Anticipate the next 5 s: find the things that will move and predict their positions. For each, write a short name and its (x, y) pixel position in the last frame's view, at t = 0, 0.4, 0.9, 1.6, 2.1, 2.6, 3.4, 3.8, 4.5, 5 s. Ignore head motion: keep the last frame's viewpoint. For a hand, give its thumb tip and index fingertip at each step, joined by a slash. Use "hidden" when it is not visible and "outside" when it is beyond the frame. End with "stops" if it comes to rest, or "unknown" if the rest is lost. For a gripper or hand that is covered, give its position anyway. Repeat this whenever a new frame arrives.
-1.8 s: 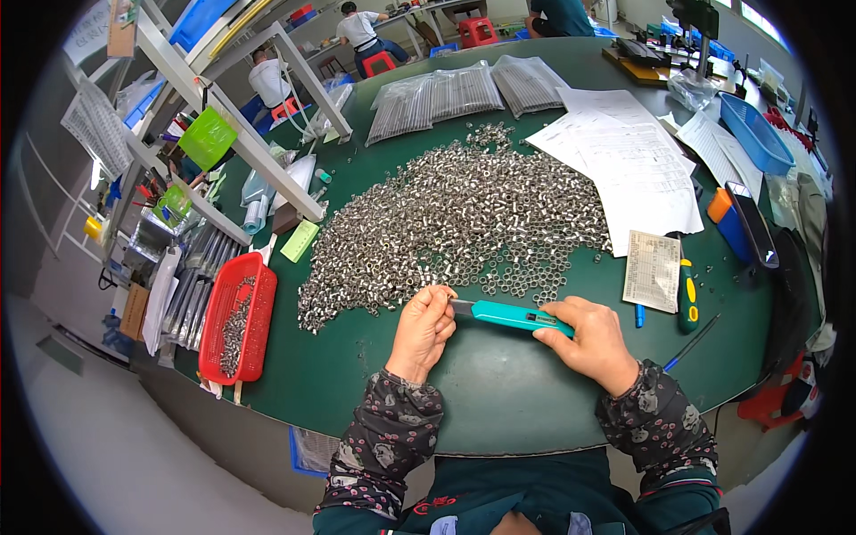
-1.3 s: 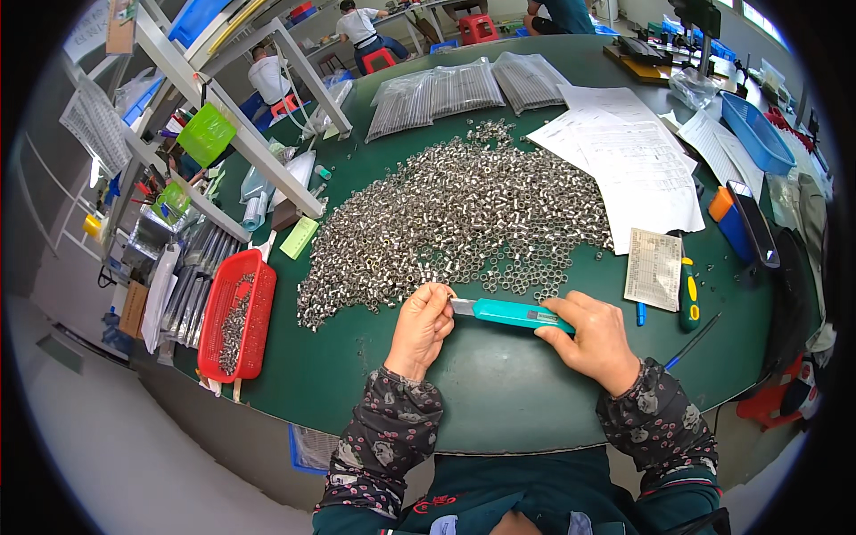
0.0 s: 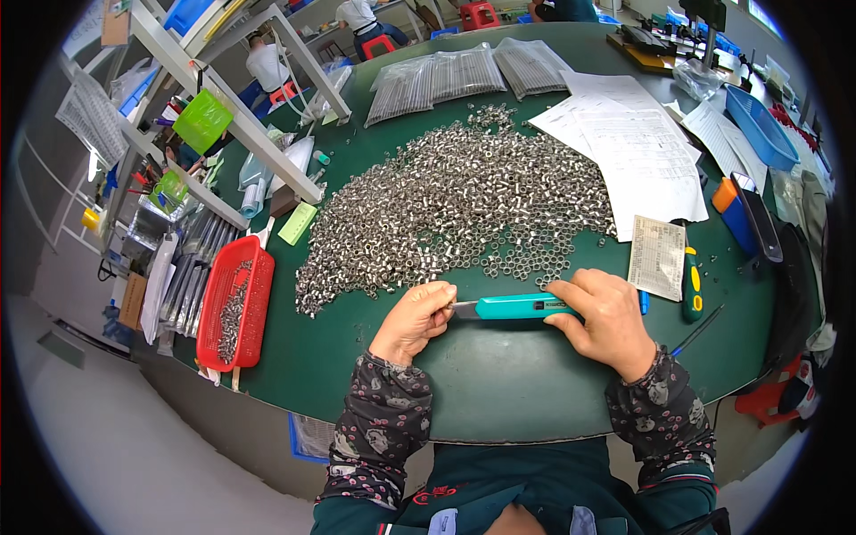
teal utility knife: (519, 306) (520, 303) (525, 297) (516, 302) (520, 296) (532, 277) (521, 300) (519, 300) (518, 298) (520, 291)
small metal ring: (452, 305) (461, 309) (449, 281) (449, 279) (449, 281) (446, 272) (444, 271) (448, 275) stops
left hand: (449, 285)/(444, 304) (462, 293)/(453, 313) (433, 274)/(445, 276) (443, 280)/(446, 270) (442, 280)/(450, 273) (437, 275)/(447, 269) (433, 271)/(445, 266) (441, 276)/(446, 269) (437, 275)/(447, 273) (437, 274)/(448, 280)
right hand: (554, 319)/(557, 293) (567, 311)/(565, 287) (555, 316)/(560, 286) (543, 320)/(546, 312) (547, 315)/(552, 293) (558, 304)/(569, 280) (544, 319)/(554, 298) (543, 316)/(548, 305) (543, 317)/(553, 296) (544, 315)/(556, 293)

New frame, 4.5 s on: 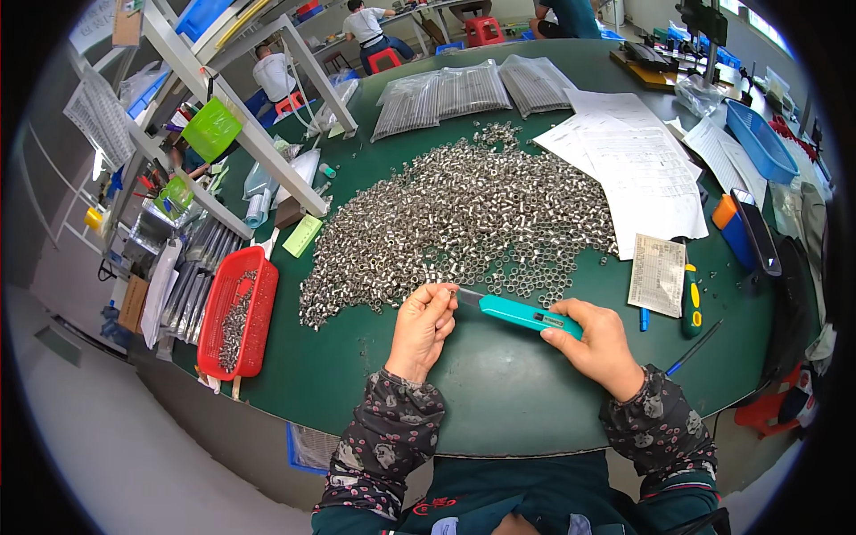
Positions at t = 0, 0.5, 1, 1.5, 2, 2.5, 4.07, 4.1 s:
teal utility knife: (523, 314) (525, 308) (527, 308) (524, 317) (528, 307) (520, 318) (560, 257) (561, 258)
left hand: (443, 290)/(452, 289) (443, 289)/(453, 295) (441, 287)/(452, 278) (449, 292)/(457, 285) (446, 292)/(453, 285) (450, 292)/(450, 287) (543, 313)/(540, 307) (544, 313)/(540, 307)
right hand: (547, 333)/(557, 313) (548, 331)/(560, 310) (550, 330)/(559, 310) (547, 335)/(553, 320) (551, 331)/(561, 312) (544, 336)/(552, 325) (578, 291)/(586, 278) (578, 291)/(586, 277)

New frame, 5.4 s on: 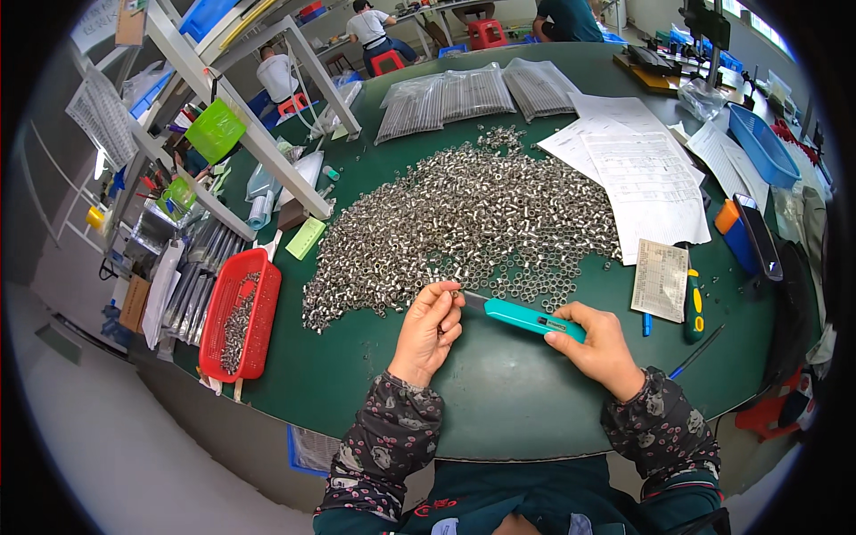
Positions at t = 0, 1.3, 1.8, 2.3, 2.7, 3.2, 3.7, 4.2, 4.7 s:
small metal ring: (455, 293) (458, 293) (457, 298) (459, 302) (458, 306) (458, 307) (456, 312) (457, 301) (459, 298)
left hand: (446, 294)/(454, 287) (451, 297)/(457, 288) (447, 296)/(458, 291) (450, 297)/(460, 297) (449, 295)/(459, 301) (449, 295)/(459, 305) (447, 295)/(458, 311) (443, 294)/(456, 299) (450, 299)/(456, 293)

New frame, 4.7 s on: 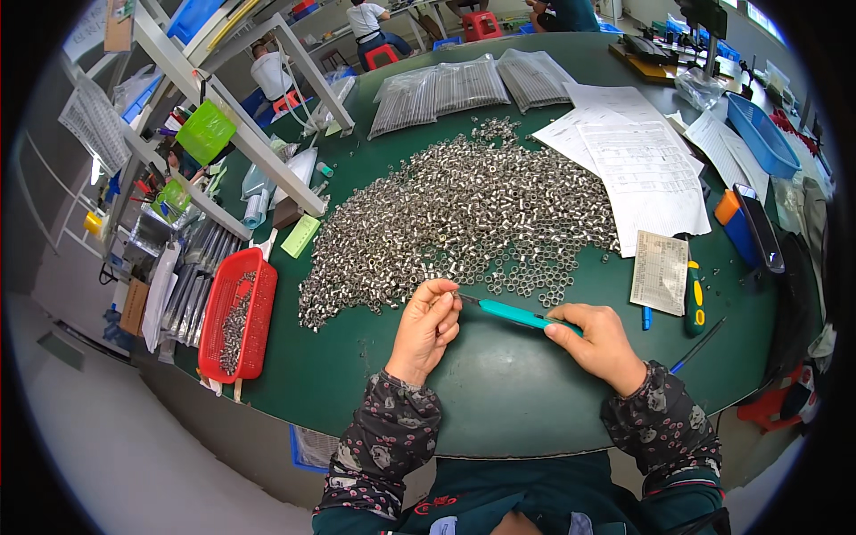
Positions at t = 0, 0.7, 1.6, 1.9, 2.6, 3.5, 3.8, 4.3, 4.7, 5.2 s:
right hand: (548, 330)/(552, 322) (544, 336)/(543, 331) (549, 333)/(557, 309) (552, 330)/(559, 306) (554, 334)/(564, 309) (544, 339)/(555, 317) (547, 335)/(555, 315) (548, 334)/(559, 311) (544, 340)/(553, 319) (545, 335)/(554, 316)

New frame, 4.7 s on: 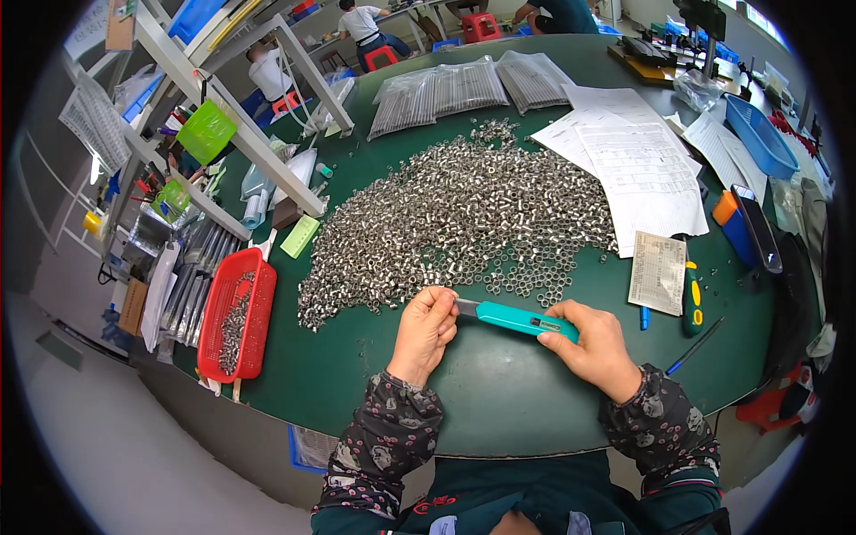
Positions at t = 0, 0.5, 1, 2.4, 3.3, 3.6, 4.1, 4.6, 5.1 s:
teal utility knife: (519, 320) (520, 314) (519, 323) (542, 278) (519, 321) stops
small metal ring: hidden hidden hidden hidden (452, 295) (454, 300) (453, 303) (453, 305) (454, 317)
left hand: (444, 293)/(451, 298) (443, 293)/(450, 284) (449, 298)/(455, 288) (489, 297)/(484, 291) (439, 291)/(450, 291) (442, 292)/(454, 295) (440, 291)/(454, 301) (441, 291)/(453, 305) (451, 300)/(454, 320)
right hand: (542, 339)/(551, 319) (543, 335)/(552, 316) (544, 339)/(551, 327) (564, 308)/(574, 288) (540, 337)/(548, 323) (541, 339)/(548, 326) (543, 337)/(552, 319) (545, 338)/(554, 319) (552, 338)/(560, 315)

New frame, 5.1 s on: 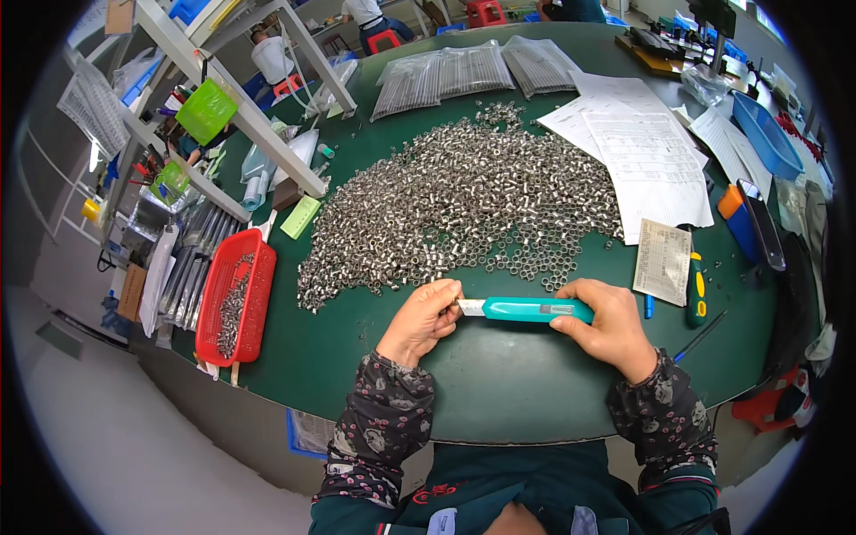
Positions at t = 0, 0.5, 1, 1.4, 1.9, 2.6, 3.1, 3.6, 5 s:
teal utility knife: (528, 309) (535, 298) (527, 303) (523, 308) (526, 302) (534, 296) (531, 292) (536, 245) (523, 303)
small metal ring: (457, 300) (459, 284) (456, 277) (457, 280) (456, 282) (451, 271) (458, 279) (491, 302) hidden
left hand: (455, 282)/(457, 303) (447, 274)/(456, 288) (449, 280)/(449, 270) (451, 282)/(450, 272) (449, 283)/(452, 274) (440, 274)/(448, 266) (449, 278)/(458, 273) (484, 299)/(497, 299) (453, 278)/(456, 273)
right hand: (556, 324)/(565, 300) (563, 318)/(572, 294) (551, 322)/(557, 307) (549, 321)/(546, 322) (552, 322)/(559, 307) (558, 318)/(569, 299) (551, 318)/(561, 300) (534, 295)/(561, 279) (548, 323)/(557, 314)

